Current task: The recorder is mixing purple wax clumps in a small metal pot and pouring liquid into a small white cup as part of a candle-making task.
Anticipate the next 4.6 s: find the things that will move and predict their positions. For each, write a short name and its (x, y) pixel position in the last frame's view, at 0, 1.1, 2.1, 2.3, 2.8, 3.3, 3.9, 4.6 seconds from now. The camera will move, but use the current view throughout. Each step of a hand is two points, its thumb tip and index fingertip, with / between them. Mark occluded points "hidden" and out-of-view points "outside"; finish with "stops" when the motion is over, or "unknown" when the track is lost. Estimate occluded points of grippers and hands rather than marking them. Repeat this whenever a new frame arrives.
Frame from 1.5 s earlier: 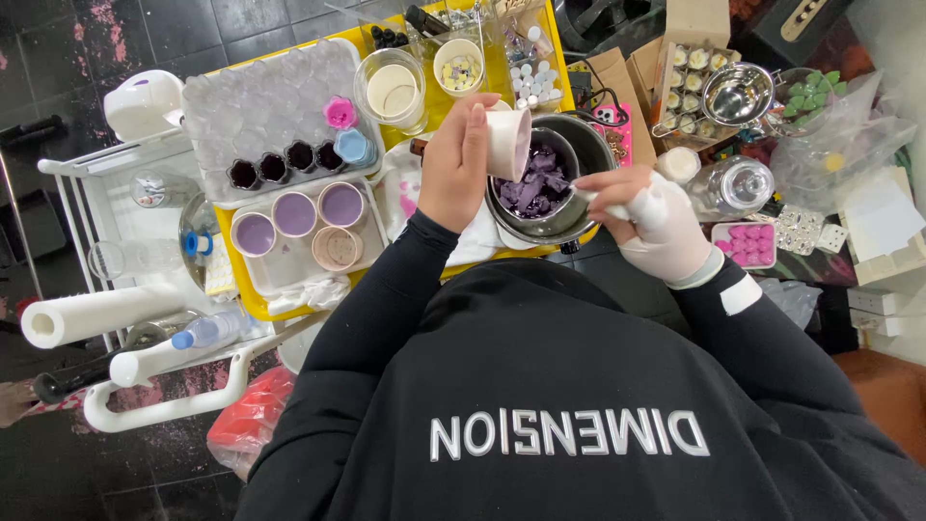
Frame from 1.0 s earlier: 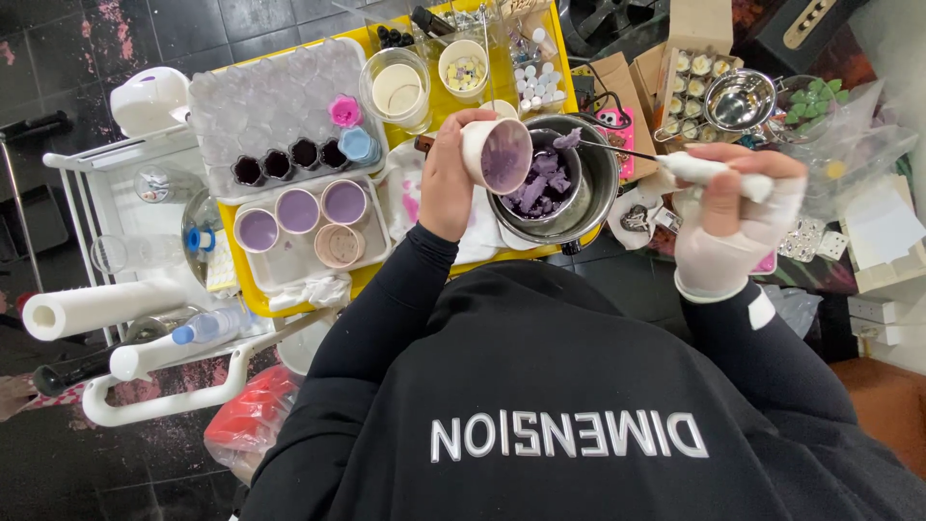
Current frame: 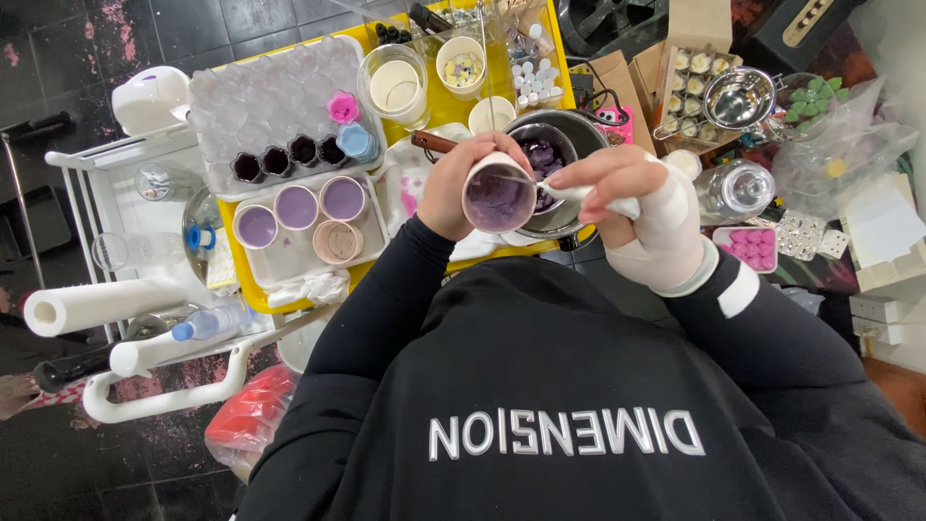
white paper cup with purple wax residue: (499, 194) (513, 201) (515, 204) (520, 196) (520, 190) (521, 186) (532, 164) (550, 163)
white-handled metal spatula: (557, 191) (582, 187) (586, 176) (578, 177) (595, 163) (581, 163) (591, 154) (607, 145)
left hand: (486, 142)/(516, 159) (493, 150)/(522, 166) (499, 158)/(526, 174) (500, 149)/(527, 165) (500, 144)/(526, 159) (499, 142)/(524, 155) (505, 126)/(526, 133) (533, 132)/(537, 127)
right hand: (585, 196)/(600, 195) (620, 196)/(634, 204) (617, 172)/(635, 164) (603, 175)/(622, 163) (623, 165)/(641, 156) (604, 159)/(615, 148) (606, 166)/(619, 164) (648, 129)/(654, 128)

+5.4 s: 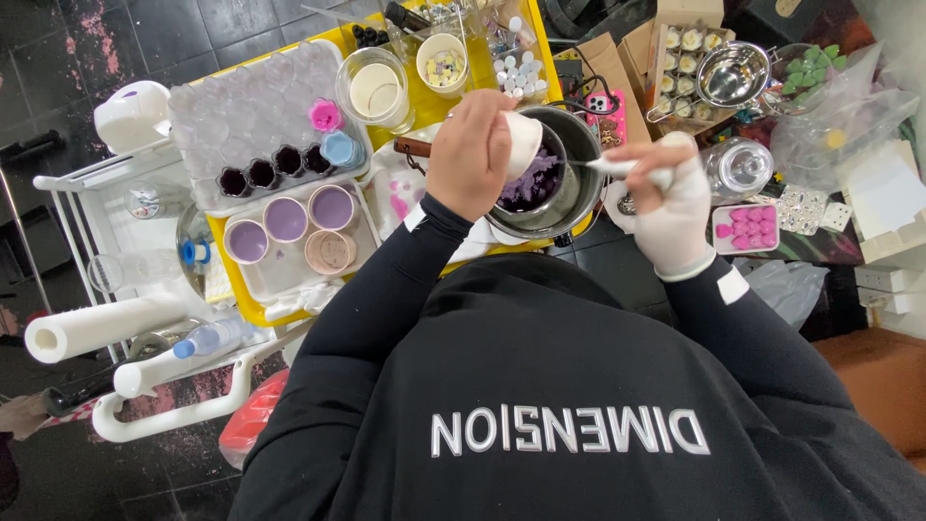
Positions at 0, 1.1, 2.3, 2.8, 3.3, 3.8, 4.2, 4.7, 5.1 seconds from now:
white paper cup with purple wax residue: (521, 143) (472, 176) (461, 193) (463, 196) (463, 197) (464, 197) (462, 196) (464, 194) (465, 183)
white-handled metal spatula: (602, 166) (573, 174) (571, 152) (563, 155) (579, 152) (584, 155) (595, 149) (597, 144) (609, 141)
left hand: (499, 119)/(507, 107) (430, 148)/(456, 139) (420, 165)/(448, 160) (421, 167)/(449, 160) (422, 169)/(452, 163) (424, 169)/(452, 163) (421, 168)/(450, 160) (421, 167)/(450, 160) (430, 159)/(451, 152)
right hand: (625, 170)/(639, 175) (578, 180)/(591, 169) (585, 131)/(598, 124) (576, 146)/(587, 142) (600, 137)/(616, 121) (607, 140)/(620, 116) (625, 131)/(640, 115) (627, 120)/(644, 115) (648, 109)/(654, 107)

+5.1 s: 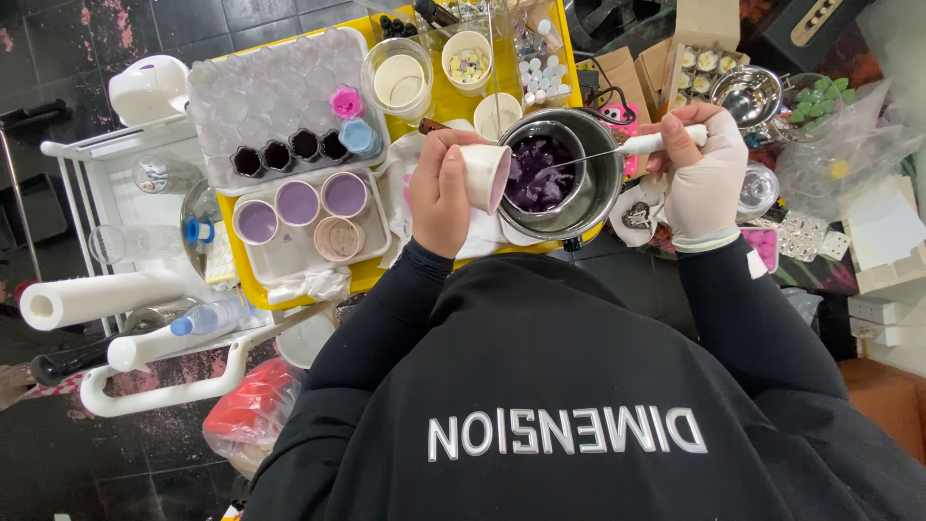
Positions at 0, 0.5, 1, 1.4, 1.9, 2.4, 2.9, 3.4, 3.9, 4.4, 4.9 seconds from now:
white-handled metal spatula: (629, 146) (616, 149) (642, 147) (619, 157) (643, 151) (634, 145) (634, 134) (609, 149) (596, 149) (593, 155) (615, 147)
right hand: (672, 116)/(677, 115) (653, 123)/(660, 116) (682, 133)/(697, 105) (651, 148)/(663, 116) (688, 129)/(696, 105) (672, 106)/(674, 105) (685, 105)/(689, 104) (642, 126)/(649, 117) (619, 130)/(626, 120) (612, 135)/(617, 125) (650, 125)/(664, 113)

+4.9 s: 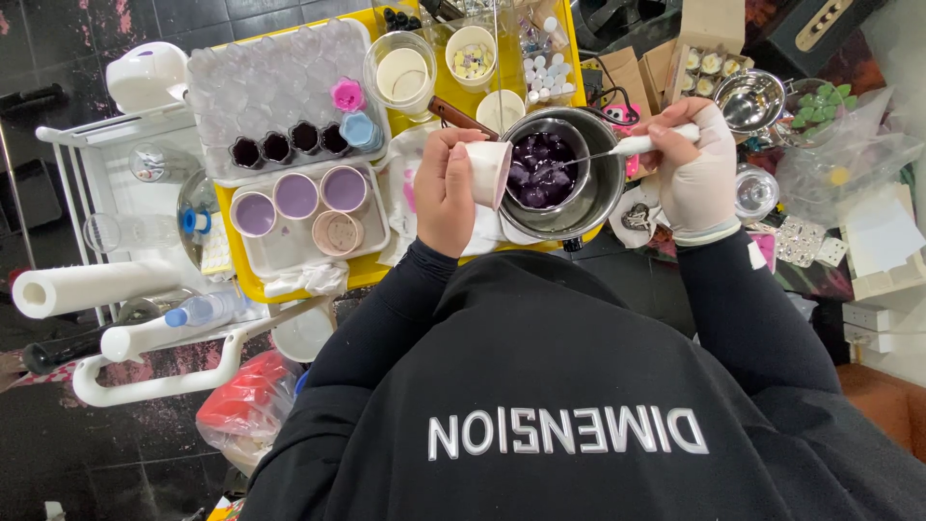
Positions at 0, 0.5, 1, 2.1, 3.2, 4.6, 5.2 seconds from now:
white-handled metal spatula: (622, 148) (624, 143) (604, 144) (624, 147) (630, 146) (618, 146) (632, 147)
right hand: (658, 126)/(672, 115) (656, 121)/(669, 114) (627, 122)/(636, 114) (655, 122)/(668, 117) (664, 122)/(678, 117) (651, 124)/(663, 118) (669, 126)/(680, 120)

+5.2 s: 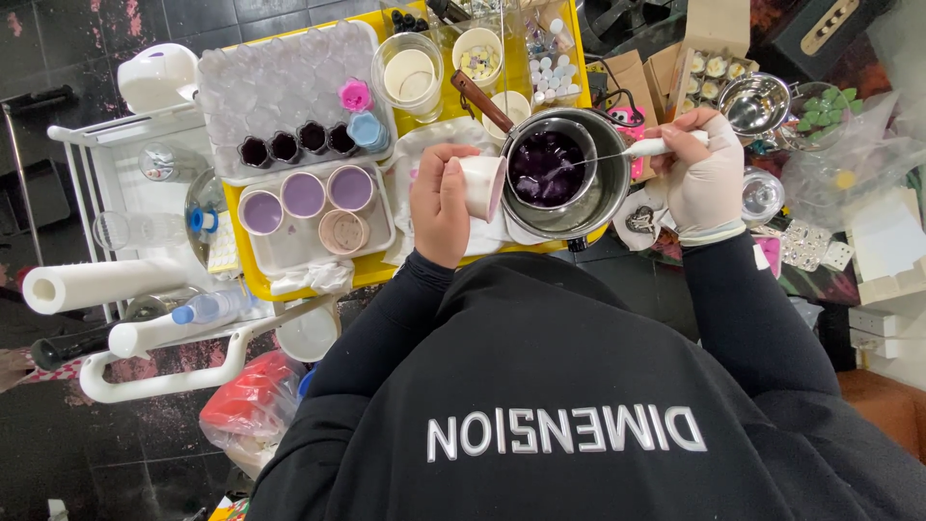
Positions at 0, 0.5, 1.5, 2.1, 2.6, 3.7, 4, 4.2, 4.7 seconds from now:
white paper cup with purple wax residue: (482, 187) (483, 187) (529, 169) (525, 176) (513, 188) (504, 197) stops
white-handled metal spatula: (635, 149) (636, 151) (620, 182) (550, 220) (560, 210) (566, 242) (580, 217) (595, 196) (587, 181)
left hand: (452, 165)/(469, 154) (452, 165)/(469, 154) (492, 130)/(536, 122) (492, 148)/(534, 140) (468, 162)/(504, 149) (459, 156)/(503, 156) stops
right hand: (672, 128)/(683, 123) (671, 129)/(683, 124) (636, 200)/(671, 195) (565, 264)/(559, 261) (568, 230)/(566, 218) (595, 295)/(575, 286) (589, 268)/(591, 260) (610, 215)/(618, 210) (622, 150)/(622, 147)

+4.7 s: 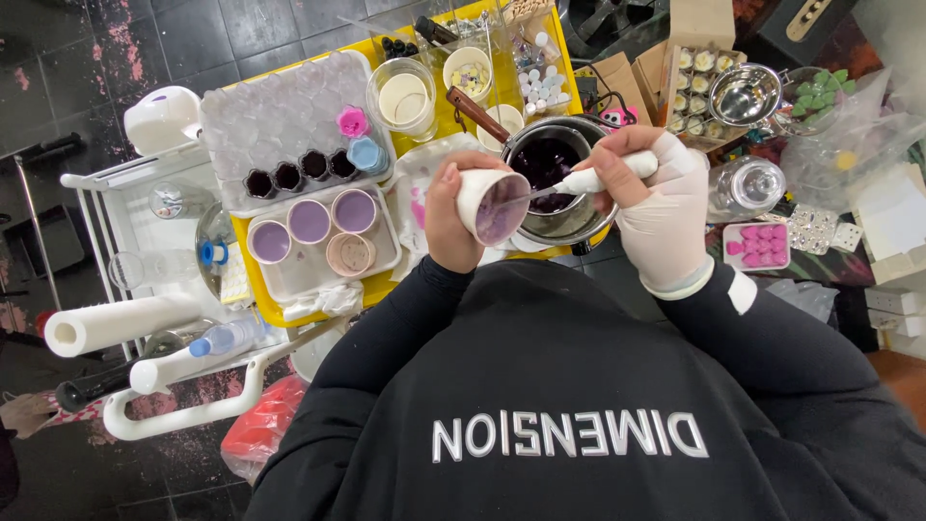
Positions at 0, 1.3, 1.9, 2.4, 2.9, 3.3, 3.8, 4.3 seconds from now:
white paper cup with purple wax residue: (493, 205) (510, 172) (549, 146) (512, 144) (529, 155) (535, 149) (496, 140) (507, 170)
white-handled metal spatula: (569, 184) (600, 193) (591, 200) (637, 178) (607, 177) (620, 190) (644, 175) (595, 193)
left hand: (449, 169)/(491, 168) (476, 164)/(498, 142) (536, 127)/(553, 103) (472, 114)/(505, 96) (494, 118)/(531, 112) (505, 112)/(537, 109) (444, 115)/(483, 100) (466, 131)/(506, 127)
right hand: (600, 152)/(600, 148) (645, 166)/(641, 155) (609, 231)/(596, 227) (664, 183)/(670, 178) (622, 200)/(637, 196) (641, 206)/(657, 205) (677, 175)/(691, 169) (617, 214)/(629, 217)

